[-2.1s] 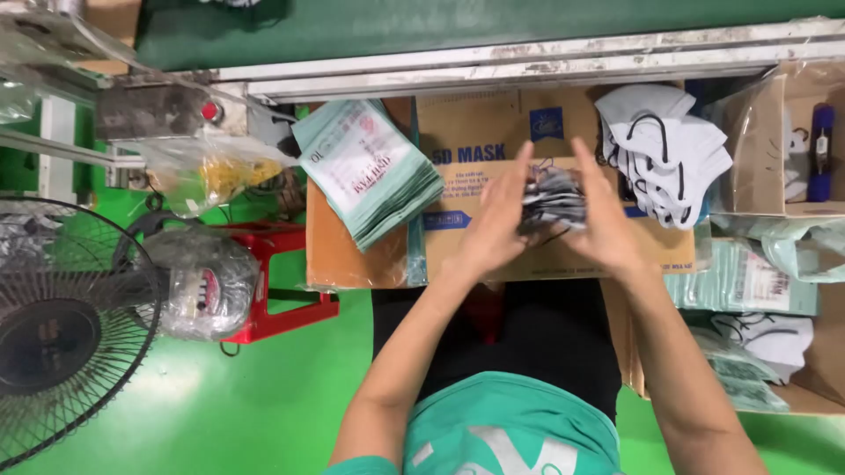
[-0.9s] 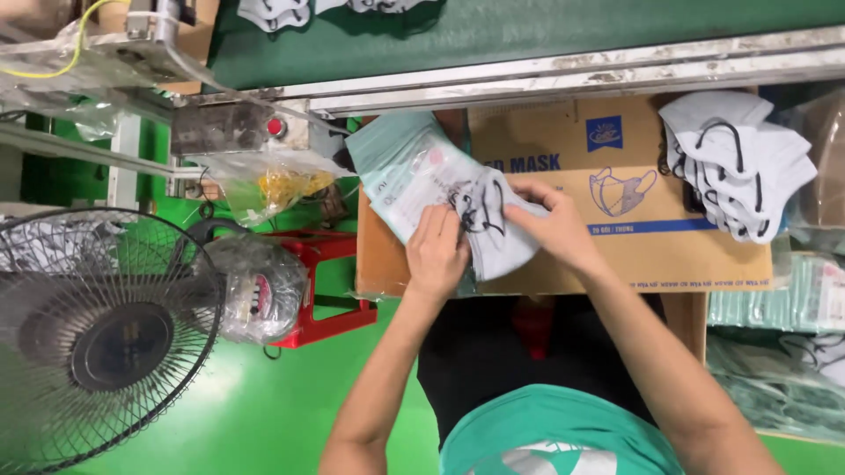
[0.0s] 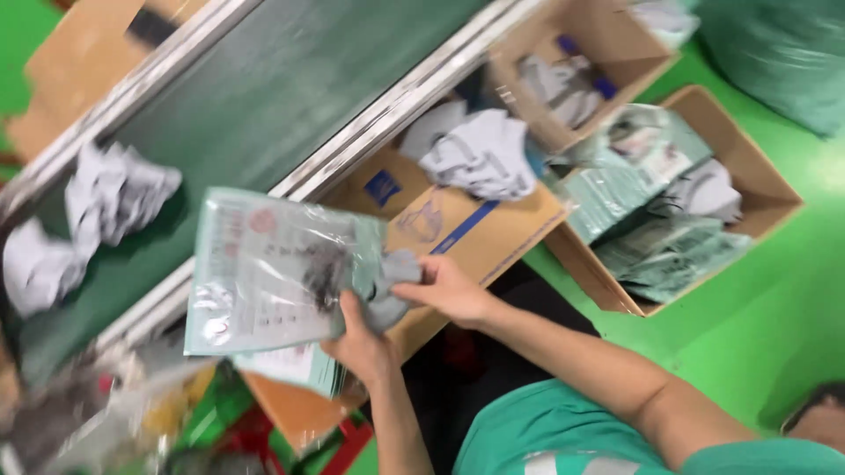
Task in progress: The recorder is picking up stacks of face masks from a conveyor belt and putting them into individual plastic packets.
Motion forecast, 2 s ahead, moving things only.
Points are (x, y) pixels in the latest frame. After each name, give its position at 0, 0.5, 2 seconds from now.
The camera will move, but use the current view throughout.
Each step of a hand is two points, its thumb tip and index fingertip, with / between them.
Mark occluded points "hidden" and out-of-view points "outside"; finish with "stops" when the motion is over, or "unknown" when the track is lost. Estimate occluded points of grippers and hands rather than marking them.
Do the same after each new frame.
stack of grey face masks: (363, 284) (384, 267) hidden
mint-green plastic packet: (284, 274) (379, 264) outside
left hand: (347, 294)/(334, 289) (376, 284)/(352, 257) (150, 211)/(91, 182)
right hand: (398, 290)/(387, 276) (434, 261)/(427, 238) (371, 110)/(359, 82)

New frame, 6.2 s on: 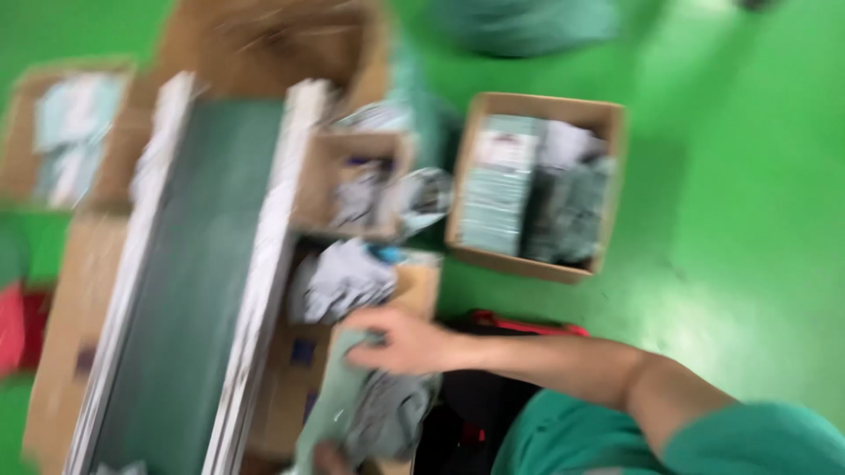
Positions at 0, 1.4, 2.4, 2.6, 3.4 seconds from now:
stack of grey face masks: (387, 416) (186, 245) stops
mint-green plastic packet: (363, 402) (193, 253) stops
stack of grey face masks: hidden outside (344, 389) (326, 409) (358, 355)
left hand: (350, 458)/(353, 457) outside (390, 385)/(340, 393) (388, 393)/(312, 409) outside
right hand: (353, 360)/(342, 344) (332, 418)/(310, 411) (378, 408)/(316, 340) (381, 413)/(298, 372) (353, 337)/(353, 339)

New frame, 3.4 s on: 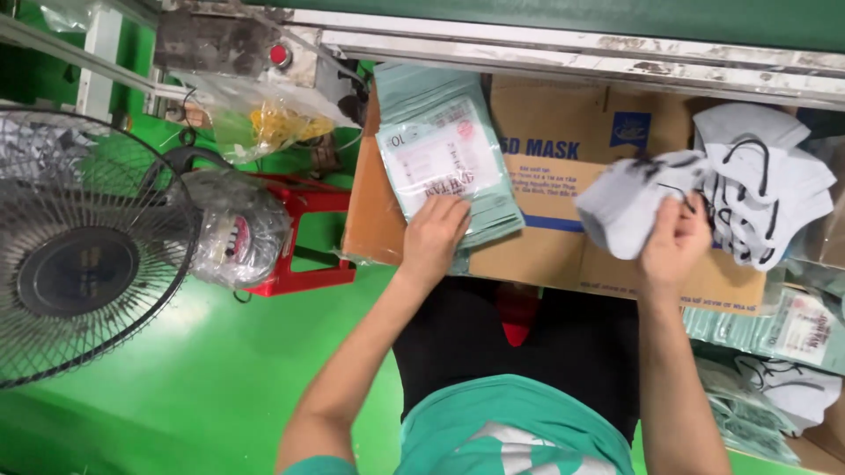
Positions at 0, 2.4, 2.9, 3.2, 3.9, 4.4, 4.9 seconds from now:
stack of grey face masks: (636, 201) (549, 232) (602, 193) outside stops
mint-green plastic packet: (446, 165) (492, 193) (579, 202) outside stops
stack of grey face masks: outside outside outside outside (607, 179) (604, 181) (486, 195)
left hand: (468, 219)/(468, 203) (487, 185)/(490, 177) (556, 165)/(555, 137) outside (583, 235)/(576, 122) (529, 201)/(532, 160) (460, 185)/(462, 168)
right hand: (667, 195)/(660, 193) (631, 191)/(632, 180) (626, 170)/(636, 162) (731, 9)/outside (588, 214)/(650, 134) (630, 198)/(632, 189) (502, 181)/(508, 162)

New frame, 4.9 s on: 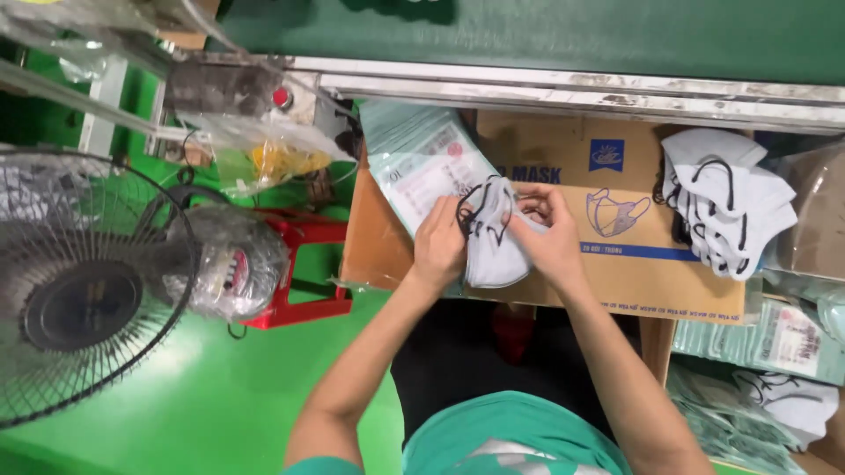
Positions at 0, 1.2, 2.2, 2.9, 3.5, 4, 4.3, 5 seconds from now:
stack of grey face masks: (494, 234) (505, 154) (589, 288) (735, 55) outside outside hidden hidden
mint-green plastic packet: (433, 182) (486, 146) (591, 264) (728, 48) (811, 11) stops
stack of grey face masks: outside outside outside outside (600, 179) (591, 232) (603, 232) (532, 245)
mint-green plastic packet: hidden hidden (438, 181) (438, 181) (438, 181) (438, 181) (429, 191) (491, 171)
left hand: (470, 225)/(472, 210) (517, 243)/(519, 245) (524, 238)/(529, 236) (466, 69)/outside (593, 196)/(627, 146) (578, 262)/(562, 185) (498, 240)/(494, 222) (506, 223)/(507, 214)
right hand: (508, 219)/(512, 201) (564, 210)/(559, 191) (659, 239)/(661, 232) (724, 104)/(755, 93) (614, 192)/(638, 133) (569, 260)/(625, 188) (619, 228)/(622, 212) (536, 234)/(545, 224)

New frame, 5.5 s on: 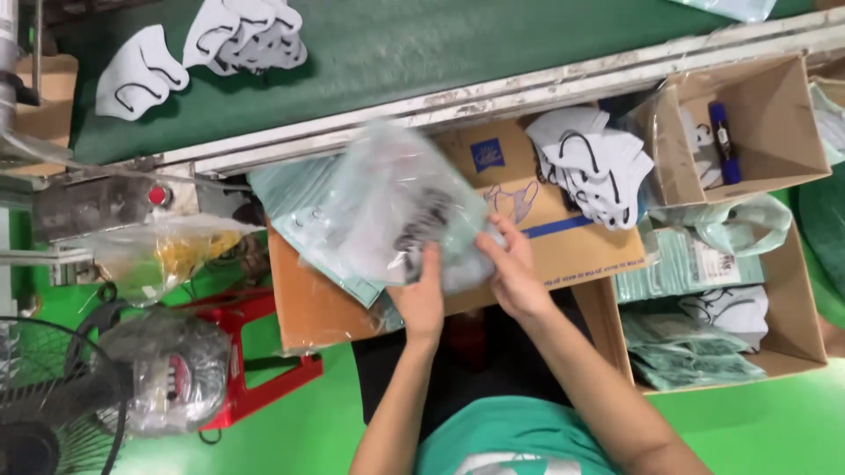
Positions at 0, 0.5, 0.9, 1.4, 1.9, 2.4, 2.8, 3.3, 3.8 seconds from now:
stack of grey face masks: (442, 240) (478, 235) (486, 247) (497, 284) (571, 112) outside stops
mint-green plastic packet: (403, 211) (478, 230) (488, 237) (495, 272) (561, 111) outside stops
stack of grey face masks: (247, 36) (247, 36) (247, 36) (247, 36) (247, 36) (385, 77) (546, 191) (518, 204) (489, 227)
left hand: (429, 240)/(408, 228) (486, 275)/(483, 250) (434, 240)/(436, 225) (448, 250)/(448, 247) (370, 150)/(331, 92) (405, 97)/(406, 85) (265, 57)/(251, 23) (490, 239)/(458, 163) (505, 253)/(470, 195)
right hand: (479, 235)/(482, 213) (519, 243)/(517, 225) (542, 220)/(554, 195) (535, 226)/(539, 232) (564, 127)/(574, 122) (496, 143)/(501, 88) (552, 200)/(561, 177) (531, 219)/(552, 166) (502, 245)/(517, 187)

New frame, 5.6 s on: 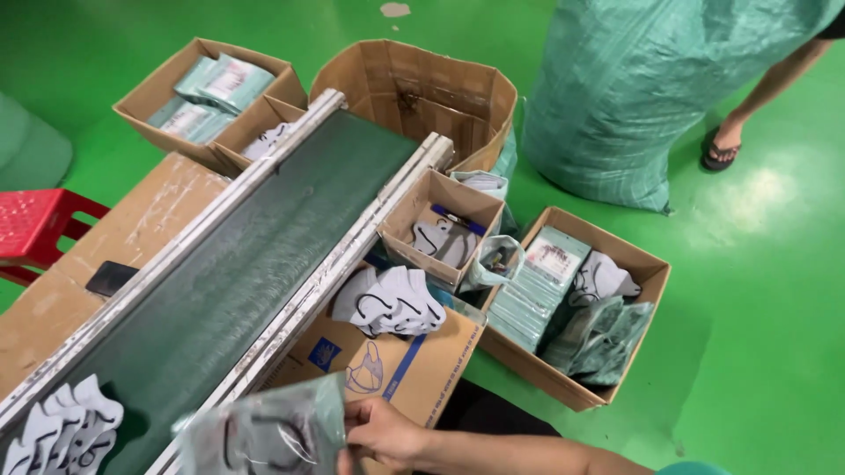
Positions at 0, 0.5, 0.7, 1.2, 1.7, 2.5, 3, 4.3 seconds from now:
stack of grey face masks: (271, 442) (329, 444) (358, 445) (382, 445) (277, 296) (281, 245) (281, 245) hidden
mint-green plastic packet: (264, 433) (337, 434) (329, 435) (355, 447) (260, 313) (288, 247) (288, 247) hidden
stack of grey face masks: (66, 429) (66, 429) (66, 429) (66, 429) (66, 429) (374, 393) (380, 384) (366, 443)
right hand: (335, 443)/(320, 435) (362, 448)/(359, 434) (355, 412)/(344, 388) (378, 392)/(375, 387) (275, 335)/(267, 327) (356, 413)/(320, 365) (369, 428)/(328, 353) (332, 462)/(328, 441)

